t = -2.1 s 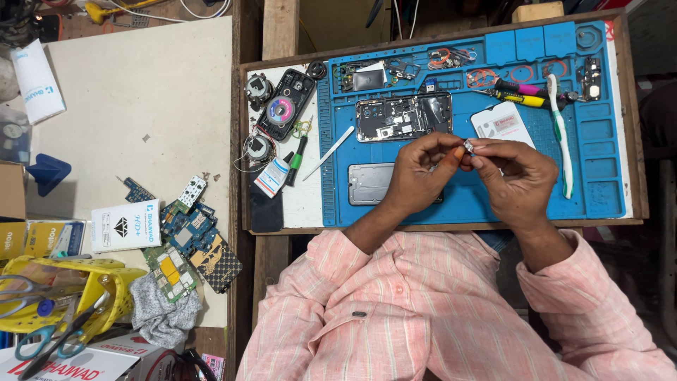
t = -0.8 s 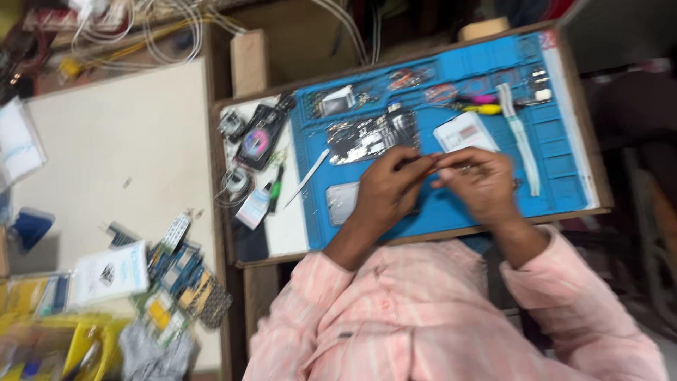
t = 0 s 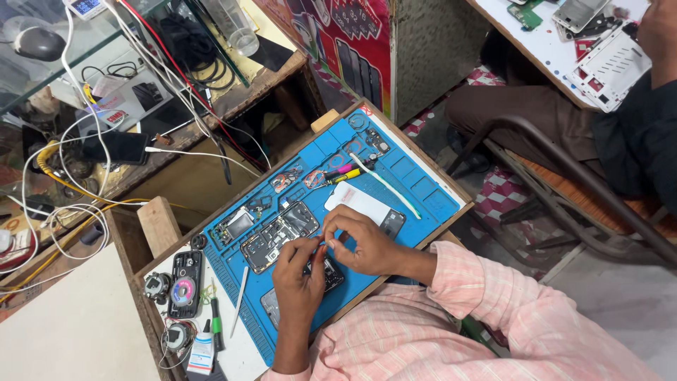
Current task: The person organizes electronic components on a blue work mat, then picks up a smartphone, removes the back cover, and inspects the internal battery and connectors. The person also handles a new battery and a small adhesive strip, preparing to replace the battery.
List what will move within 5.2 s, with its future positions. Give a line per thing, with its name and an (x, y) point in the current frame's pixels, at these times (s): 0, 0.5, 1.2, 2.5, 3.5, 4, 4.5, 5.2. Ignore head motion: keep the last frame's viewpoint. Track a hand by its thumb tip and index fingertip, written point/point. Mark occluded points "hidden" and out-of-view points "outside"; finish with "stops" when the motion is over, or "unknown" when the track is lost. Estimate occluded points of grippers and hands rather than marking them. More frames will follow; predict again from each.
small clear plastic packet: (323, 242) (321, 239) (322, 241) (319, 248) (329, 244) (336, 240) (338, 231) (341, 226)
left hand: (324, 248)/(318, 237) (325, 249)/(316, 242) (325, 251)/(321, 240) (320, 253)/(319, 251) (332, 248)/(330, 246) (323, 249)/(331, 243) (328, 239)/(325, 240) (323, 236)/(321, 241)
right hand: (332, 244)/(330, 240) (331, 241)/(331, 239) (330, 244)/(331, 237) (325, 254)/(324, 245) (330, 240)/(333, 241) (343, 224)/(342, 231) (340, 231)/(342, 226) (351, 212)/(353, 214)

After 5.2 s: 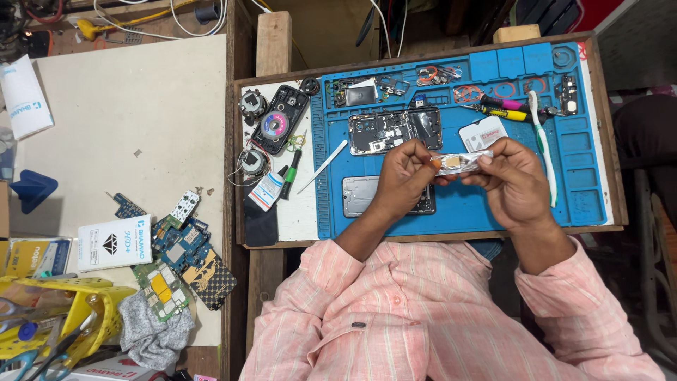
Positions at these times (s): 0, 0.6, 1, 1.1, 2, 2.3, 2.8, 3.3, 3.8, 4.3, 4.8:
small clear plastic packet: (460, 162) (453, 162) (444, 165) (448, 165) (265, 116) (290, 134) (289, 128) stops
small thin dark strip: hidden hidden hidden hidden hidden (478, 155) (471, 152) (457, 155) (453, 157) (456, 158) (460, 164)
left hand: (437, 160)/(431, 164) (434, 169)/(431, 160) (430, 168)/(423, 168) (437, 169)/(431, 167) (291, 108)/(274, 115) (284, 124)/(281, 128) (351, 134)/(343, 123) (452, 166)/(449, 151) (443, 155)/(443, 150) (458, 167)/(459, 154) (465, 173)/(465, 158)
right hand: (485, 156)/(485, 159) (467, 162)/(473, 150) (459, 162)/(462, 156) (461, 158)/(465, 155) (494, 152)/(505, 152) (492, 149)/(504, 149) (485, 151)/(491, 143) (472, 159)/(474, 146) (461, 166)/(468, 155) (624, 158)/(511, 96) (616, 171)/(512, 105)

